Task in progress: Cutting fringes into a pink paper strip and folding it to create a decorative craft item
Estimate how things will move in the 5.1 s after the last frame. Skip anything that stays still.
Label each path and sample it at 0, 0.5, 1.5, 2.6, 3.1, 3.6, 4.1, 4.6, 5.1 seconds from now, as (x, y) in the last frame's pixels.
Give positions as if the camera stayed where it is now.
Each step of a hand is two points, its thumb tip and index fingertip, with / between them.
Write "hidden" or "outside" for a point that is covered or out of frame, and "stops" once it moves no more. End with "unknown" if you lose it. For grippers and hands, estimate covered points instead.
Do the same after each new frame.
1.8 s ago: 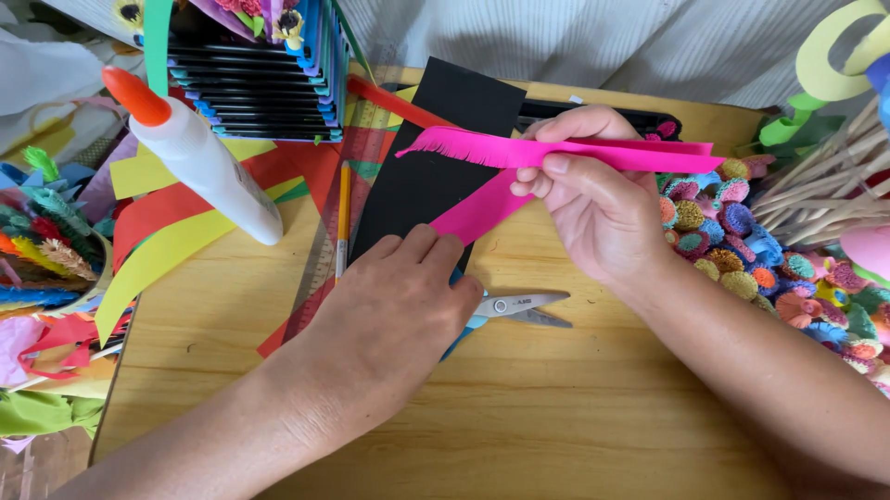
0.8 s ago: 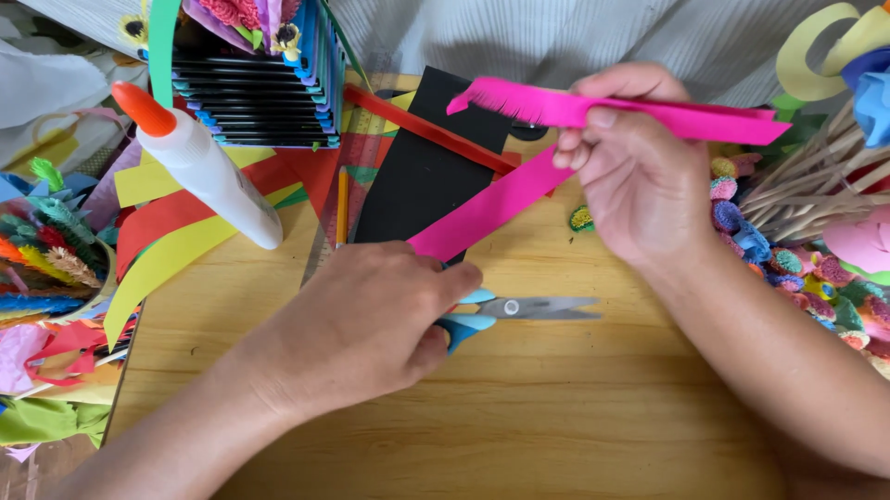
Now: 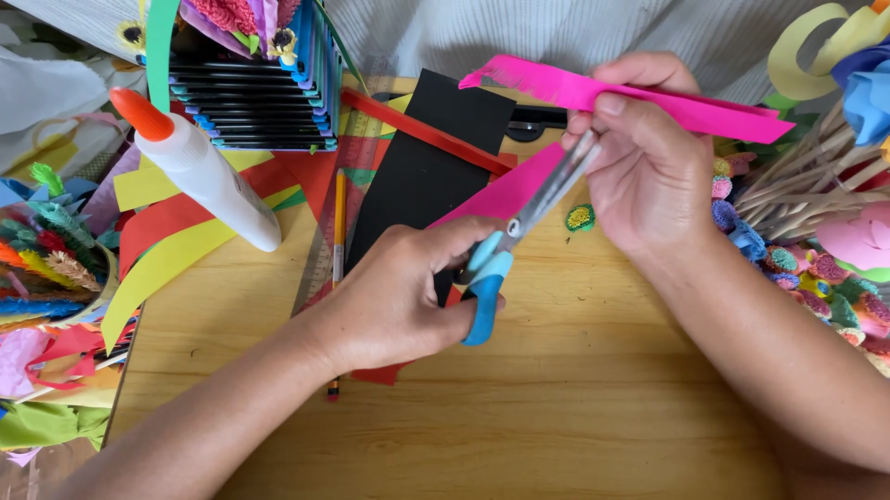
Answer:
fringed pink paper strip: (623, 97) (612, 107) (546, 171) (541, 171) (539, 171) (543, 171) stops
blue-handled scissors: (510, 235) (500, 239) (493, 227) stops
left hand: (494, 301)/(516, 259) (469, 306)/(480, 276) (482, 303)/(477, 272) (482, 309)/(472, 285) (474, 311)/(472, 285) (472, 306)/(479, 283) (482, 309)/(472, 286) (483, 313)/(473, 291) (485, 311)/(477, 292)
right hand: (601, 101)/(607, 82) (595, 114)/(605, 92) (533, 181)/(552, 161) stops

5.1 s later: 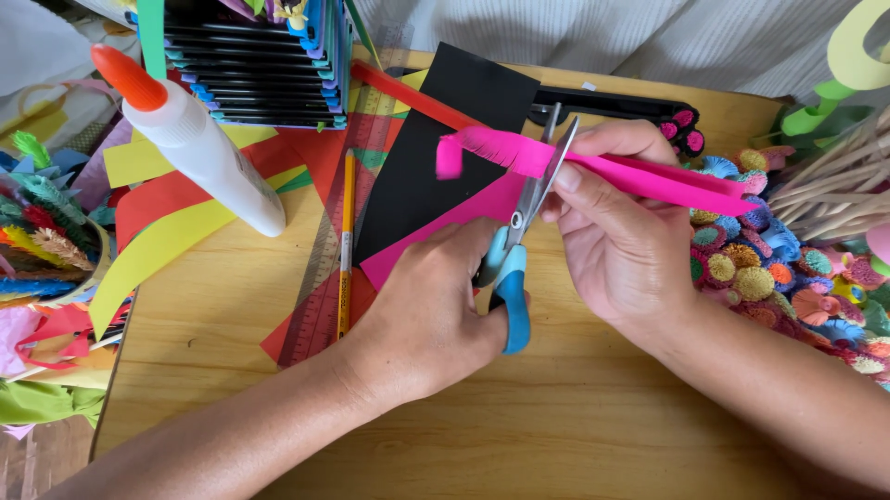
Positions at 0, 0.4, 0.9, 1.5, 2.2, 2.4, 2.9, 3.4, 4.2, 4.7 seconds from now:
left hand: (502, 309)/(495, 289) (491, 308)/(499, 289) (489, 309)/(499, 290) (493, 313)/(488, 285) (499, 315)/(493, 293) (484, 310)/(491, 293) (485, 311)/(485, 290) (493, 309)/(481, 291) (479, 310)/(490, 291) (483, 307)/(493, 292)

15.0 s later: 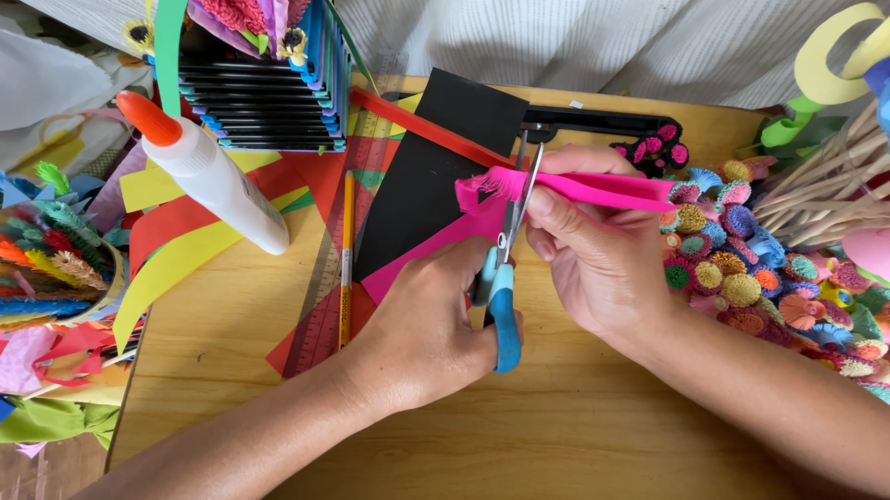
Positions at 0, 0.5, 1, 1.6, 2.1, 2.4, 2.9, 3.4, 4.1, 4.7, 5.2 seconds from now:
left hand: (501, 324)/(482, 303) (497, 325)/(495, 305) (493, 318)/(495, 306) (502, 323)/(480, 304) (501, 326)/(488, 304) (496, 319)/(485, 305) (507, 323)/(493, 302) (507, 326)/(496, 304) (504, 323)/(480, 303) (505, 323)/(497, 305) (499, 320)/(503, 304)

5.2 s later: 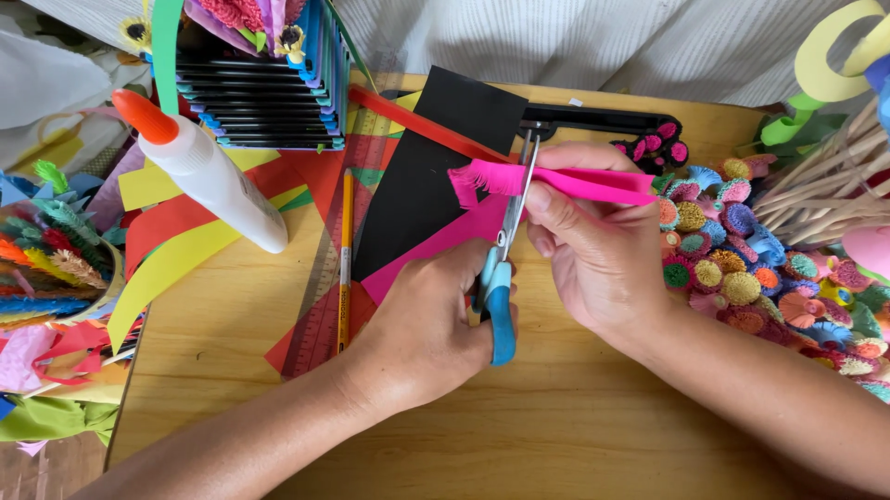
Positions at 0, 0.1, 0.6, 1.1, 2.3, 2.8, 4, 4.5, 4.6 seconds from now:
left hand: (497, 317)/(501, 302) (478, 318)/(481, 306) (498, 316)/(484, 301) (507, 324)/(501, 294) (502, 321)/(480, 300) (507, 324)/(496, 300) (508, 323)/(503, 295) (503, 323)/(506, 302) (489, 320)/(495, 304)

